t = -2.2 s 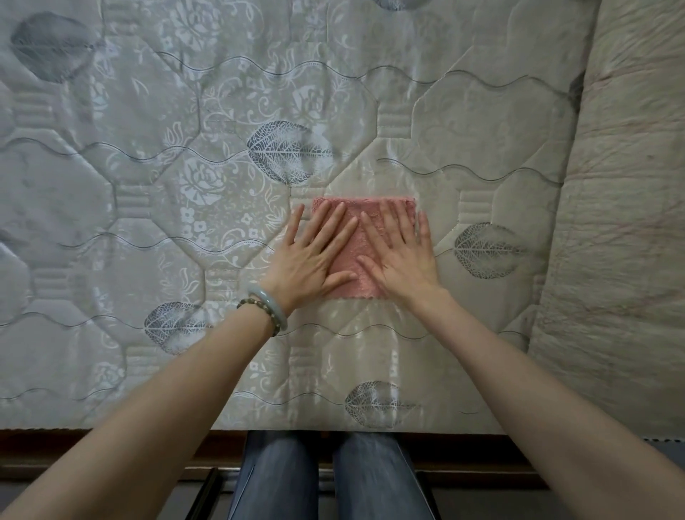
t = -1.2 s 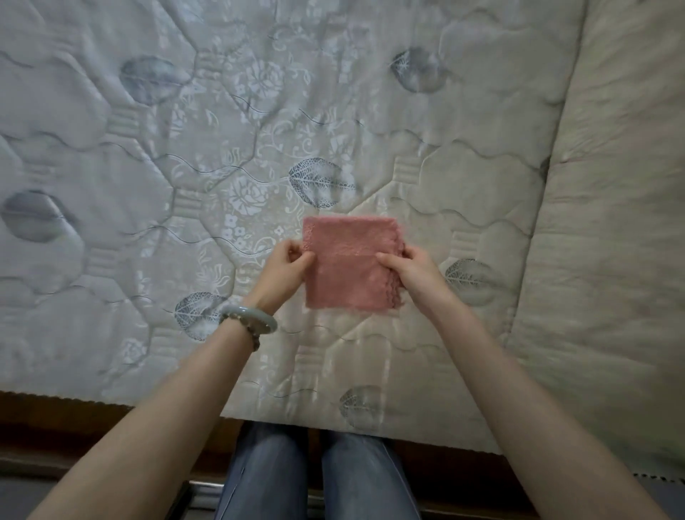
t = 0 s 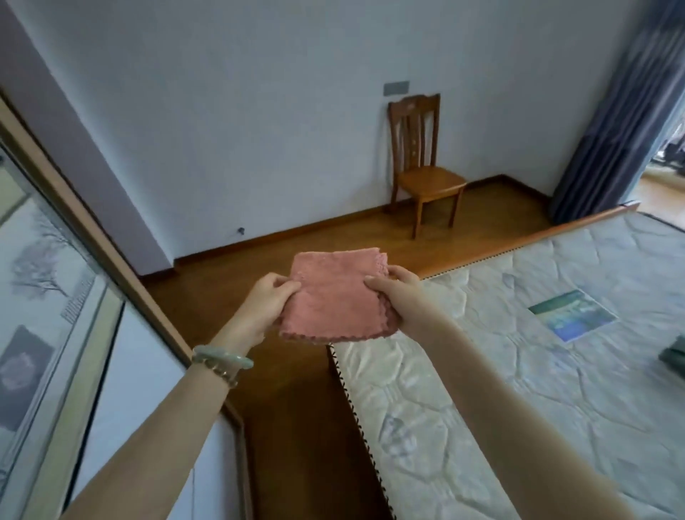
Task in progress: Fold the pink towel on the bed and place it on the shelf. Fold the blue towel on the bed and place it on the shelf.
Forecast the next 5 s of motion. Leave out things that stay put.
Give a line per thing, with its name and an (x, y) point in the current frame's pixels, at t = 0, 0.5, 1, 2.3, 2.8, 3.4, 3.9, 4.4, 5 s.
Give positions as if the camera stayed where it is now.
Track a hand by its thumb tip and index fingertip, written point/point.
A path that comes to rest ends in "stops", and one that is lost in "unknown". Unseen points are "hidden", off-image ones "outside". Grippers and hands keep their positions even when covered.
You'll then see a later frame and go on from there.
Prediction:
salmon pink towel: (337, 295) (253, 189) (204, 160) (39, 175) outside outside (13, 209) hidden hidden
left hand: (300, 277)/(298, 280) (218, 178)/(220, 185) (173, 153)/(176, 157) (16, 184)/(26, 180) outside outside outside (220, 132)/(238, 108) (355, 115)/(383, 92)
right hand: (363, 278)/(371, 273) (269, 173)/(272, 175) (215, 142)/(217, 145) (34, 169)/(24, 168) outside outside outside (213, 136)/(201, 120) (358, 118)/(371, 98)

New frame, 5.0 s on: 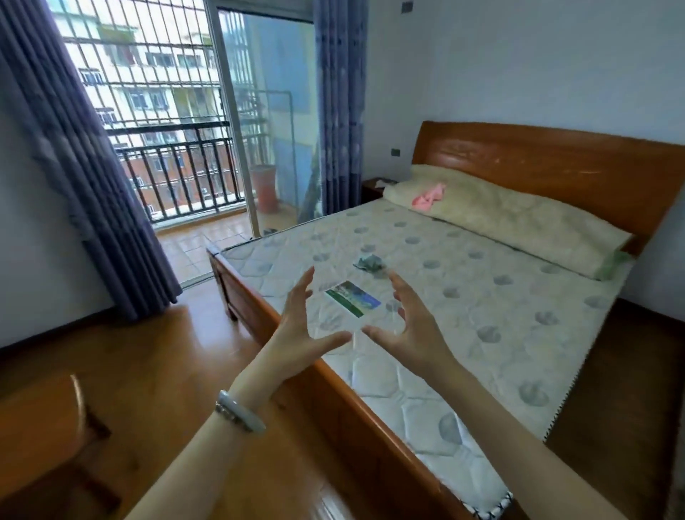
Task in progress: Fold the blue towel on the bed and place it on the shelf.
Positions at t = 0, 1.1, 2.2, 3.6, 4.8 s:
light blue towel: (370, 264) (370, 264) (370, 264) (366, 252) (352, 212)
left hand: (353, 333)/(315, 267) (248, 205)/(235, 178) (331, 218)/(335, 206) (354, 250)/(355, 248) (334, 204)/(341, 200)
right hand: (361, 327)/(387, 268) (263, 206)/(279, 184) (347, 218)/(361, 215) (368, 255)/(367, 254) (373, 216)/(371, 213)

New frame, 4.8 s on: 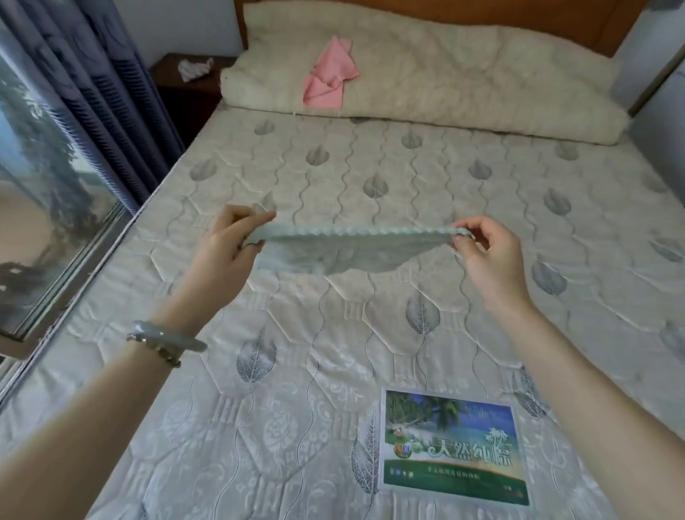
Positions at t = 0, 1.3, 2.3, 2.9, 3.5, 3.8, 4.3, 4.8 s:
light blue towel: (355, 247) (333, 427) (336, 426) (333, 424) (359, 427) (369, 429) stops
left hand: (253, 239)/(270, 211) (268, 397)/(268, 395) (318, 430)/(313, 396) (276, 417)/(265, 423) (334, 441)/(331, 402) (354, 465)/(349, 395) (363, 456)/(356, 395) (369, 460)/(360, 405)
right hand: (455, 237)/(450, 231) (398, 395)/(400, 391) (362, 443)/(363, 410) (330, 449)/(332, 413) (373, 431)/(368, 420) (390, 431)/(398, 394) (376, 438)/(380, 405) (379, 443)/(383, 406)

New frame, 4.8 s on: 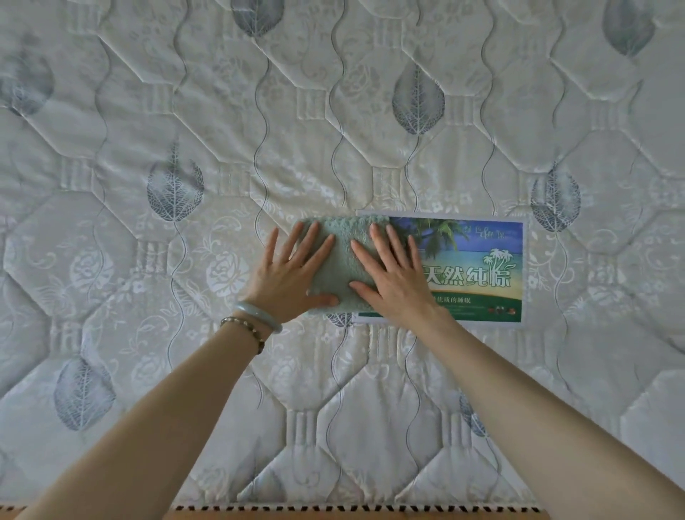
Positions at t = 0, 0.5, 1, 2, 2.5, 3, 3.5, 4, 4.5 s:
light blue towel: (342, 265) (342, 276) (366, 311) hidden hidden hidden hidden hidden hidden
left hand: (340, 298)/(327, 238) (325, 262)/(316, 269) (323, 283)/(316, 272) unknown
right hand: (352, 279)/(358, 237) (359, 273)/(368, 271) (394, 295)/(405, 282) unknown

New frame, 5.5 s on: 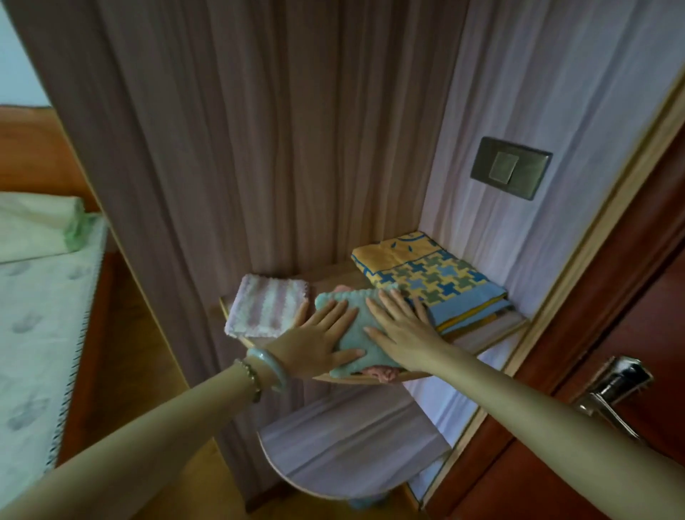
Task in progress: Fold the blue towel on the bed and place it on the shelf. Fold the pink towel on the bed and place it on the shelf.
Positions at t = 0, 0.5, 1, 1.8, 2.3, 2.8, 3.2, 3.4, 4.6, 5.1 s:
light blue towel: (359, 330) (376, 330) hidden hidden hidden hidden hidden hidden hidden hidden
left hand: (363, 345)/(344, 323) (223, 395)/(191, 307) unknown
right hand: (362, 328)/(367, 295) (222, 368)/(217, 296) unknown

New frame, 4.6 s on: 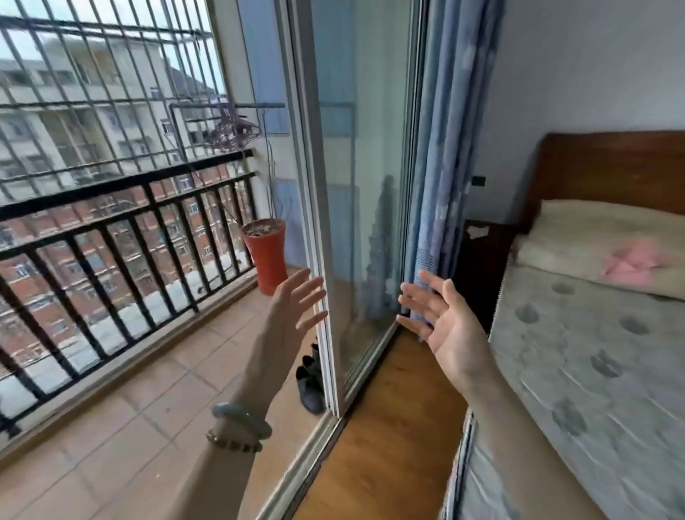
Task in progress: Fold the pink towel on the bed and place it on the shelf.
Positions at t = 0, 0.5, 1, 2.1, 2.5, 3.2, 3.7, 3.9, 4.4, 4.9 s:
bright pink towel: (633, 263) (633, 263) (633, 263) (633, 263) (633, 263) (633, 263) (633, 263) (637, 258) (633, 263) (649, 241)
left hand: (304, 287)/(316, 273) (405, 203)/(412, 211) (441, 182)/(451, 189) (510, 156)/(520, 160) (569, 163)/(578, 166) (637, 185)/(640, 190) (641, 227)/(646, 226) (636, 237)/(648, 236) (632, 239)/(640, 240) (647, 218)/(650, 220)
right hand: (441, 285)/(413, 275) (489, 215)/(485, 222) (509, 197)/(500, 198) (563, 158)/(550, 163) (612, 173)/(601, 174) (654, 192)/(649, 198) (654, 242)/(657, 243) (653, 252)/(655, 258) (652, 251)/(648, 252) (665, 221)/(662, 222)

